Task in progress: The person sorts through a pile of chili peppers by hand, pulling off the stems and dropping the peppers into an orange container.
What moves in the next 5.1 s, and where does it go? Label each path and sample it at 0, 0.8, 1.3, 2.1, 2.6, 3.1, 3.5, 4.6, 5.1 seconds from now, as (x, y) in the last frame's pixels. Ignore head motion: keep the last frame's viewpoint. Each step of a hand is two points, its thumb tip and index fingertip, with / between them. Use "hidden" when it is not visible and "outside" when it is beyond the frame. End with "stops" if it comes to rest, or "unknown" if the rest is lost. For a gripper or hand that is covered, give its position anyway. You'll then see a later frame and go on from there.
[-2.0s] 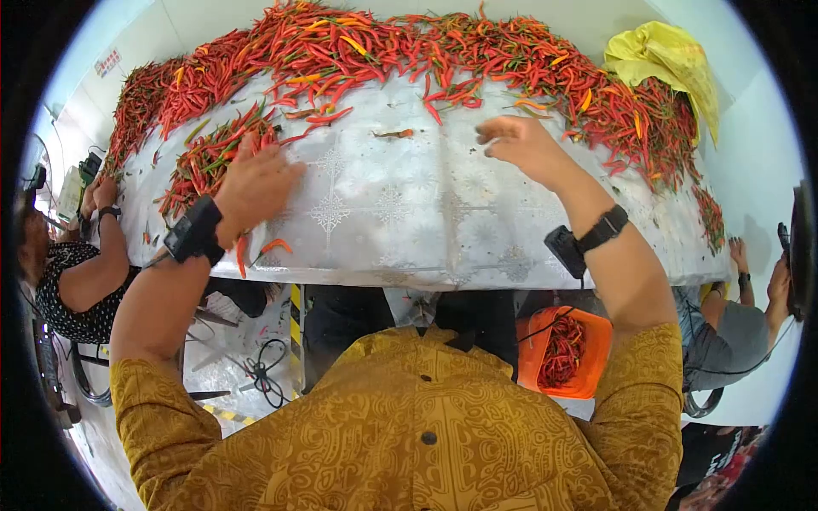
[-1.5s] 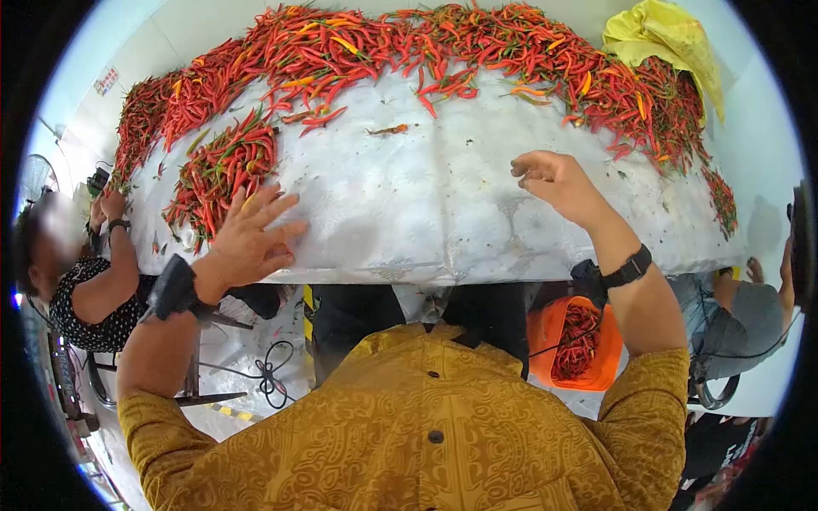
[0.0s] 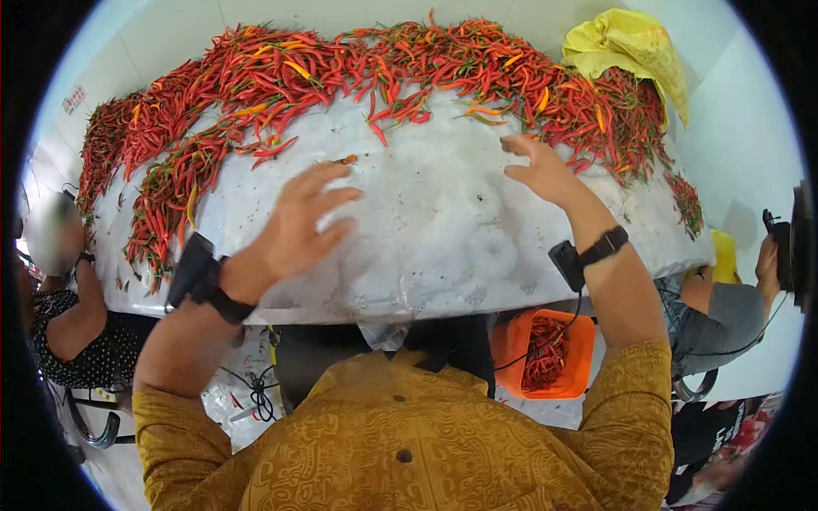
loose batch of red and orange chilies: (588, 138) (568, 122) (563, 121) (528, 142) (504, 136) (392, 163) (398, 163) (398, 181) (412, 174)
left hand: (345, 223)/(355, 194) (342, 152)/(339, 122) (344, 156)/(344, 128) (341, 159)/(345, 133) (345, 159)/(346, 136) (340, 157)/(340, 134) (339, 157)/(341, 138) (377, 213)/(387, 180) (344, 197)/(348, 163)
right hand: (509, 171)/(502, 144) (560, 120)/(593, 101) (562, 136)/(567, 107) (541, 111)/(561, 89) (517, 142)/(513, 115) (406, 168)/(383, 133) (432, 155)/(431, 129) (403, 204)/(395, 158) (468, 210)/(458, 165)

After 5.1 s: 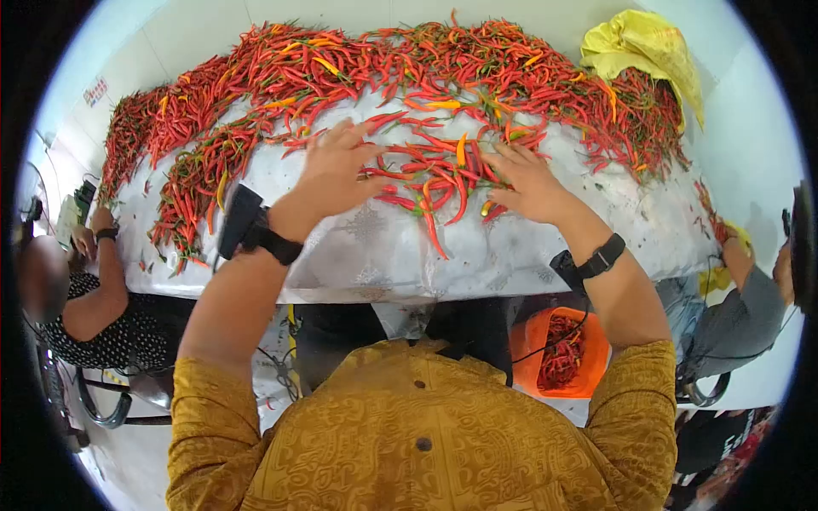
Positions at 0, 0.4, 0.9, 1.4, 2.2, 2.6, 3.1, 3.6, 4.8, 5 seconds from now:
handful of red chilies with stems: hidden hidden hidden hidden (473, 168) (439, 204) (435, 204) (470, 150) (439, 133) (485, 116)
left hand: (373, 184)/(378, 153) (429, 226)/(438, 183) (446, 223)/(449, 201) (426, 240)/(436, 205) (402, 152)/(407, 137) (400, 152)/(406, 138) (391, 147)/(397, 135) (389, 143)/(395, 133) (380, 136)/(384, 125) (380, 140)/(386, 126)
right hand: (491, 200)/(481, 157) (501, 225)/(493, 184) (479, 270)/(469, 245) (526, 208)/(524, 192) (480, 175)/(473, 165) (449, 211)/(445, 196) (446, 208)/(436, 193) (480, 155)/(467, 142) (445, 149)/(442, 133) (491, 136)/(485, 123)

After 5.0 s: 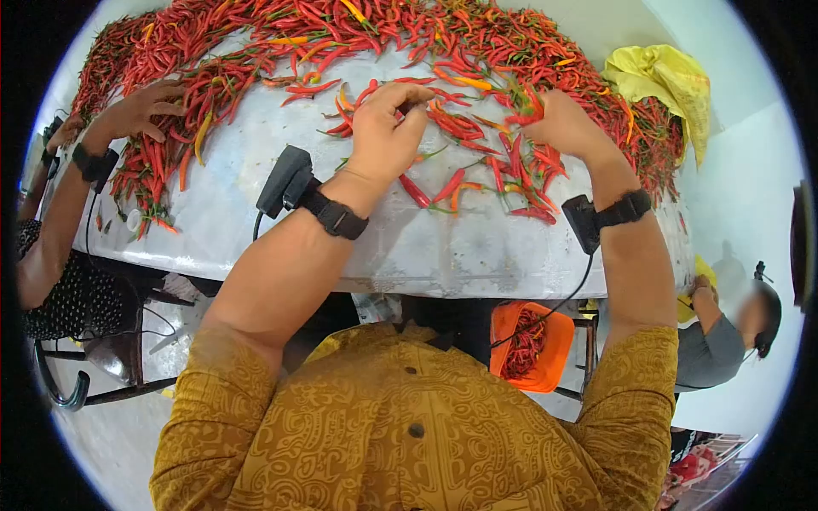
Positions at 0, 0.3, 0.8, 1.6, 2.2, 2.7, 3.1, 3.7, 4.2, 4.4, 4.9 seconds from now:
handful of red chilies with stems: (528, 111) (515, 156) (544, 159) (554, 181) (591, 194) (605, 218) (618, 319) hidden hidden hidden hidden
handful of red and yellow chilies: hidden hidden hidden hidden hidden hidden hidden hidden (534, 143) (538, 122) (474, 76)
left hand: (419, 110)/(429, 95) (419, 111)/(428, 96) (422, 110)/(429, 98) (418, 109)/(426, 98) (417, 110)/(425, 97) (414, 110)/(421, 99) (423, 114)/(430, 102) (418, 113)/(425, 101) (427, 114)/(436, 103) (436, 124)/(449, 112) (447, 146)/(463, 134)
right hand: (531, 135)/(524, 118) (527, 166)/(518, 151) (547, 170)/(546, 153) (555, 191)/(558, 175) (595, 205)/(595, 191) (602, 228)/(606, 216) (611, 334)/(617, 319) (534, 200)/(535, 189) (536, 156)/(538, 145) (537, 140)/(539, 133) (481, 89)/(479, 80)

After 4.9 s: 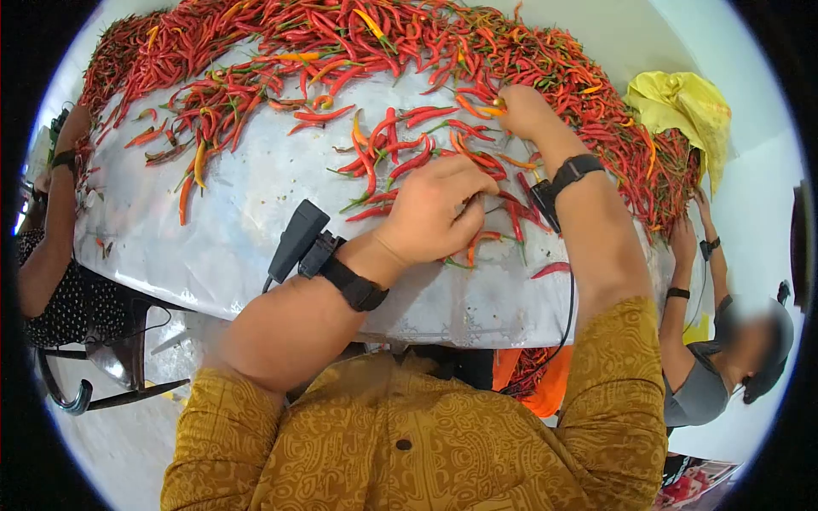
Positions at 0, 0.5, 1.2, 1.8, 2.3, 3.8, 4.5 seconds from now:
handful of red and yellow chilies: (498, 105) (418, 108) (392, 89) (406, 122) (443, 158) (413, 160) (441, 165)
left hand: (470, 200)/(489, 188) (483, 228)/(502, 219) (492, 261)/(499, 251) (491, 264)/(499, 252) (489, 317)/(496, 303) (489, 310)/(495, 295) (315, 94)/(363, 69)
right hand: (504, 120)/(503, 109) (429, 121)/(426, 108) (399, 107)/(393, 93) (427, 131)/(421, 119) (445, 176)/(444, 159) (420, 187)/(420, 169) (435, 200)/(440, 177)

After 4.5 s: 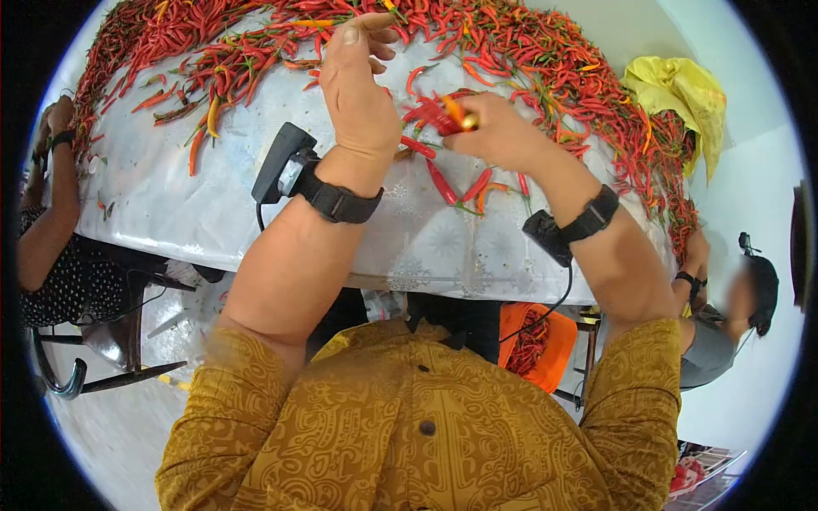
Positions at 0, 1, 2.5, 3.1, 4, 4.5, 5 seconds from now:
handful of red and yellow chilies: (452, 116) (503, 130) (540, 111) (499, 109) (598, 115) (561, 136) (600, 176)
left hand: (350, 33)/(390, 20) (389, 44)/(417, 34) (441, 130)/(450, 111) (429, 106)/(435, 98) (451, 124)/(457, 114) stops
right hand: (447, 147)/(451, 129) (501, 156)/(497, 131) (528, 127)/(535, 117) (501, 134)/(501, 118) (589, 131)/(587, 115) (568, 150)/(567, 136) (590, 186)/(592, 180)

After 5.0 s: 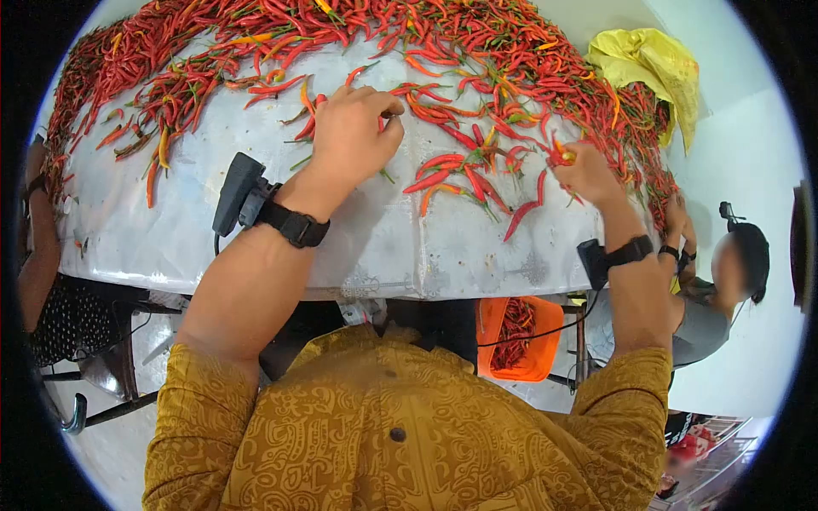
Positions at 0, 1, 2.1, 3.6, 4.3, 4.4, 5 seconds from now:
few red and green chilies: hidden hidden hidden (553, 119) (522, 116) (526, 121) (504, 80)
right hand: (552, 168)/(555, 162) (606, 321)/(611, 311) (530, 114)/(526, 96) (548, 121)/(551, 124) (522, 131)/(519, 115) (526, 136)/(521, 118) (500, 92)/(497, 89)

